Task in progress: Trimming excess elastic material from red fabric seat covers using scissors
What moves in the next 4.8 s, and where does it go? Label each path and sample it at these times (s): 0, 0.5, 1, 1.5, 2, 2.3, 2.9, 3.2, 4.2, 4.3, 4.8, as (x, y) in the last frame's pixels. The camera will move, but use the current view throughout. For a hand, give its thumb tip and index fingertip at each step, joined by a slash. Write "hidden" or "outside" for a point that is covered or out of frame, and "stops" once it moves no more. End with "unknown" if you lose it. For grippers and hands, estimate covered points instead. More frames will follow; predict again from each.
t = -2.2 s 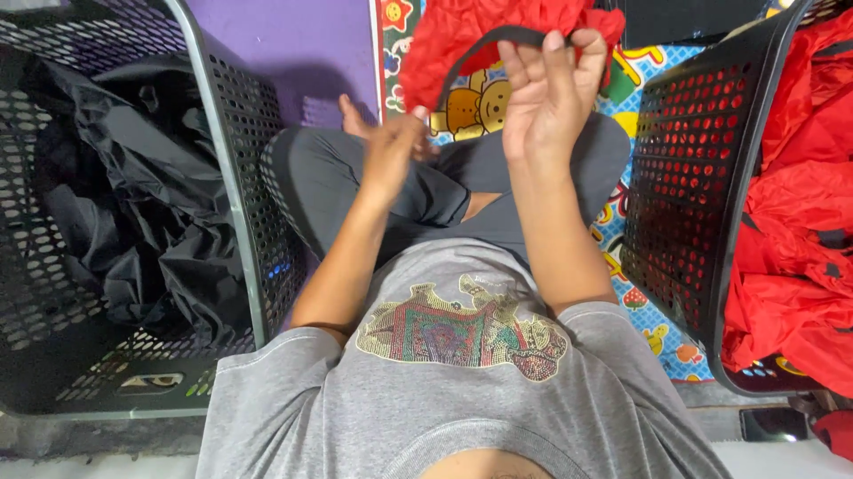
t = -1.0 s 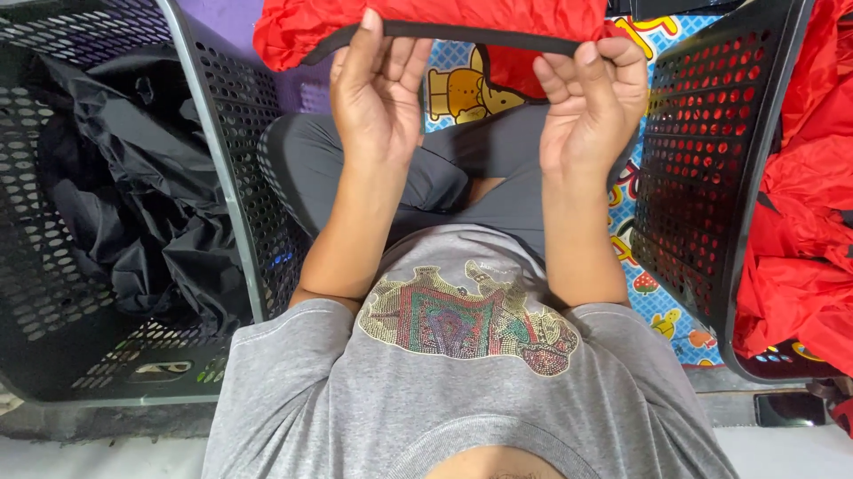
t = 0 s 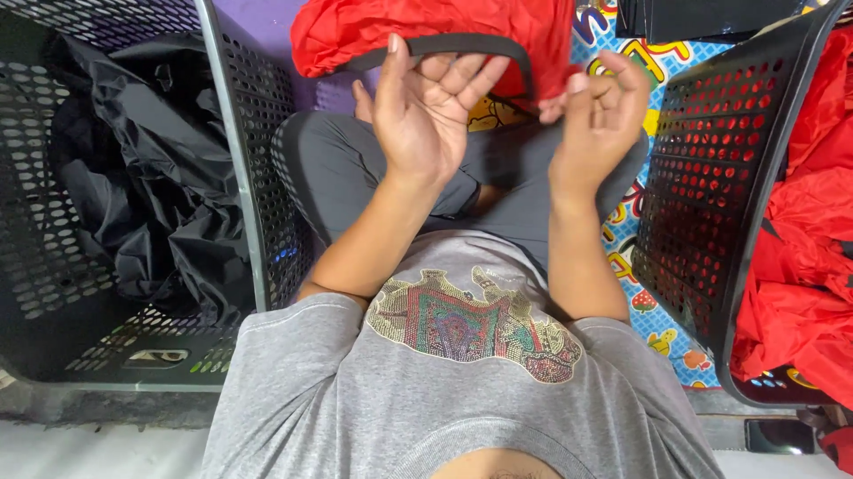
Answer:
red seat cover with black elastic: (433, 23) (448, 31) (491, 56) (489, 81) (488, 80) (490, 79) (483, 79) (477, 77) (481, 76) (491, 76) (497, 45)
left hand: (392, 47)/(432, 44) (442, 74)/(501, 53) (444, 50)/(417, 15) (389, 33)/(402, 41) (375, 32)/(385, 42) (376, 31)/(381, 36) (377, 20)/(385, 30) (358, 9)/(368, 30) (355, 69)/(391, 47) (382, 87)/(405, 51) (371, 20)/(335, 56)
right hand: (579, 79)/(606, 58) (523, 60)/(528, 51) (563, 57)/(568, 58) (593, 41)/(588, 52) (601, 51)/(609, 54) (620, 48)/(603, 53) (557, 74)/(590, 45) (558, 87)/(579, 58) (576, 68)/(600, 57) (583, 63)/(607, 57) (640, 68)/(653, 79)

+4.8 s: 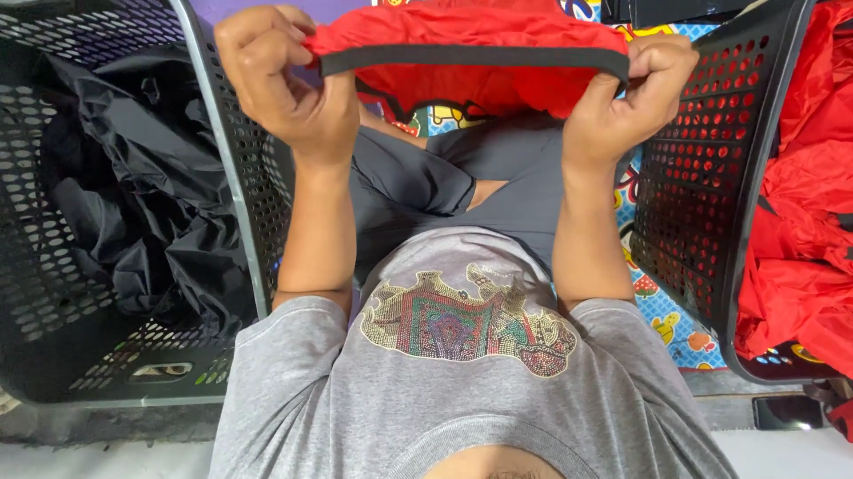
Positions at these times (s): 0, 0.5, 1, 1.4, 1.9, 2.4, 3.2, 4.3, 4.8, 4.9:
left hand: (341, 25)/(306, 63) (412, 57)/(387, 68) (431, 65)/(424, 42) (469, 86)/(437, 34) (471, 91)/(429, 48) (466, 87)/(431, 45) (477, 95)/(440, 52) (468, 88)/(453, 50) (447, 75)/(429, 34) (445, 75)/(426, 37)
right hand: (617, 57)/(630, 68) (481, 95)/(530, 65) (507, 85)/(508, 97) (502, 82)/(504, 99) (502, 81)/(503, 75) (531, 77)/(530, 74) (496, 88)/(507, 84) (484, 101)/(508, 87) (664, 129)/(667, 118) (675, 168)/(678, 157)

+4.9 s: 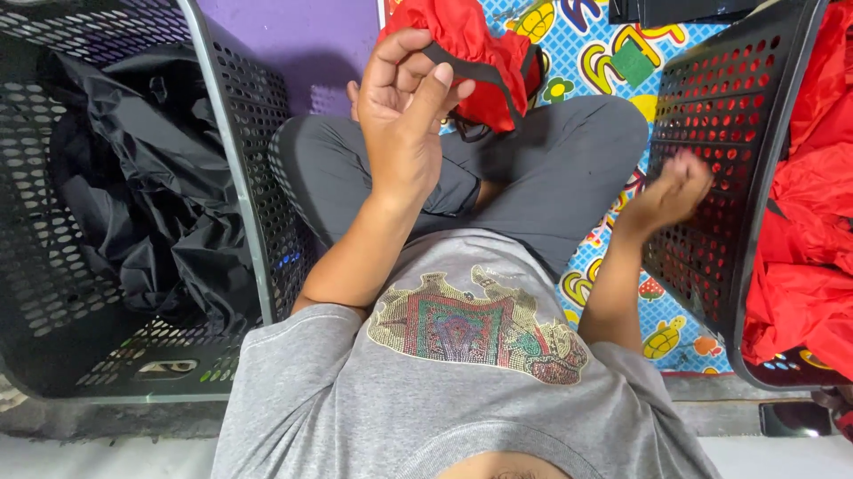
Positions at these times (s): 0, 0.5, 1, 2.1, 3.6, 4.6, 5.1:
red seat cover with black elastic: (469, 51) (464, 47) (464, 43) (456, 36) (451, 37) (452, 45) (435, 33)
pink-handled scissors: hidden hidden hidden (564, 120) (584, 114) (701, 117) (587, 236)
left hand: (442, 75)/(423, 37) (444, 75)/(425, 35) (454, 74)/(434, 34) (461, 77)/(438, 26) (461, 87)/(446, 35) (422, 65)/(401, 20) (414, 44)/outside
right hand: (677, 166)/(680, 155) (608, 208)/(601, 208) (595, 231)/(587, 231) (575, 162)/(596, 149) (594, 151)/(614, 133) (660, 170)/(677, 158) (581, 255)/(589, 254)

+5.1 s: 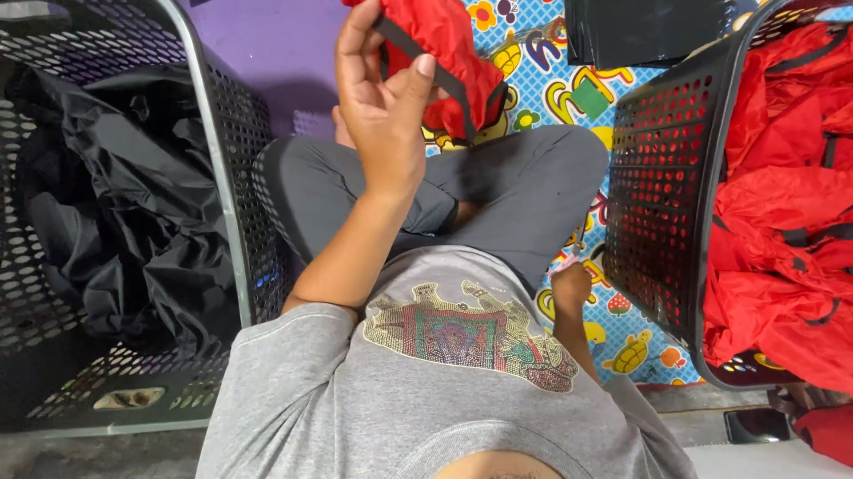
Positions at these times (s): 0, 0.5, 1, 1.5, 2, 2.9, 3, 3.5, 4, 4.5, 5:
red seat cover with black elastic: (446, 56) (452, 50) (476, 48) (477, 46) (499, 48) (511, 51) (504, 56) (507, 64) (516, 61) (502, 68) (491, 51)
left hand: (427, 65)/(368, 10) (451, 109)/(433, 44) (398, 67)/(376, 29) (418, 65)/(394, 49) (450, 87)/(435, 57) (403, 60)/(389, 33) (418, 64)/(405, 38) (406, 67)/(394, 40) (389, 60)/(384, 33) (467, 81)/(459, 49) (427, 67)/(414, 41)
right hand: (561, 275)/(568, 274) (494, 148)/(524, 127) (570, 91)/(573, 83) (546, 100)/(567, 105) (541, 95)/(521, 111) (590, 89)/(580, 81) (541, 95)/(548, 65) (581, 76)/(569, 70) (643, 83)/(585, 63) (497, 112)/(504, 81) (602, 87)/(580, 82)

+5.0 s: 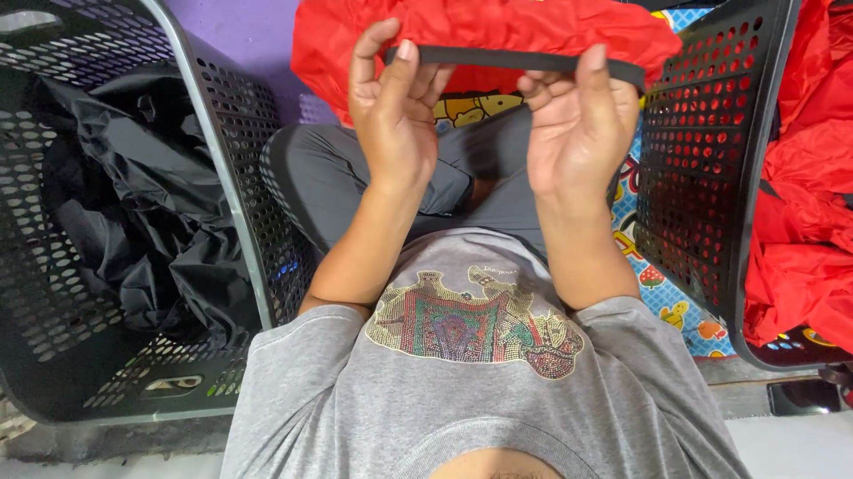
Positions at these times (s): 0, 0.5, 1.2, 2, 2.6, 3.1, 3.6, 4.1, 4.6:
red seat cover with black elastic: (473, 29) (467, 33) (471, 41) (466, 35) (468, 33) (476, 33) (489, 38) (444, 57) (440, 52)
left hand: (406, 55)/(390, 27) (445, 73)/(429, 36) (391, 73)/(363, 32) (436, 93)/(417, 35) (432, 78)/(447, 83) (452, 68)/(459, 87) (447, 64)/(454, 67) (460, 91)/(447, 53) (463, 88)/(440, 32)
right hand: (602, 58)/(578, 54) (517, 84)/(517, 60) (604, 77)/(604, 54) (537, 81)/(542, 57) (571, 61)/(551, 64) (509, 69)/(510, 68) (531, 73)/(519, 84) (491, 70)/(489, 60) (483, 79)/(492, 65)

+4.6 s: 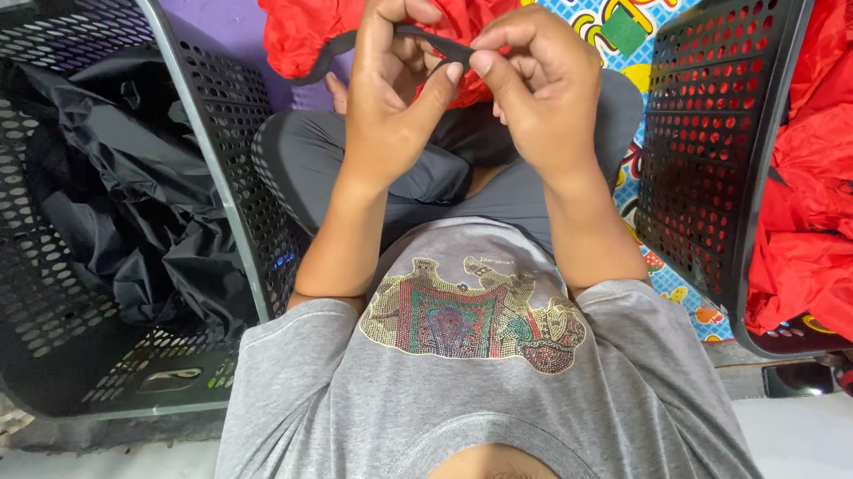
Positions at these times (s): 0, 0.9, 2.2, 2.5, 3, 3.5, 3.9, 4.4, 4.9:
red seat cover with black elastic: (433, 33) (465, 43) (446, 37) (455, 36) (457, 40) (482, 46) (486, 44) (489, 45) (459, 54)
pink-handled scissors: hidden hidden (592, 228) (626, 198) (559, 109) (553, 107) (548, 109) (549, 111) (583, 90)
left hand: (459, 73)/(433, 12) (459, 57)/(444, 3) (435, 28)/outside (447, 28)/outside (467, 47)/(446, 16) (460, 55)/(445, 26) (464, 62)/(445, 35) (468, 71)/(448, 37) (454, 54)/(435, 10)
right hand: (479, 62)/(489, 47) (663, 68)/(659, 52) (583, 243)/(581, 238) (585, 229)/(603, 221) (552, 190)/(583, 148) (567, 188)/(583, 153) (566, 187)/(584, 157) (571, 180)/(582, 154) (575, 175)/(604, 138)

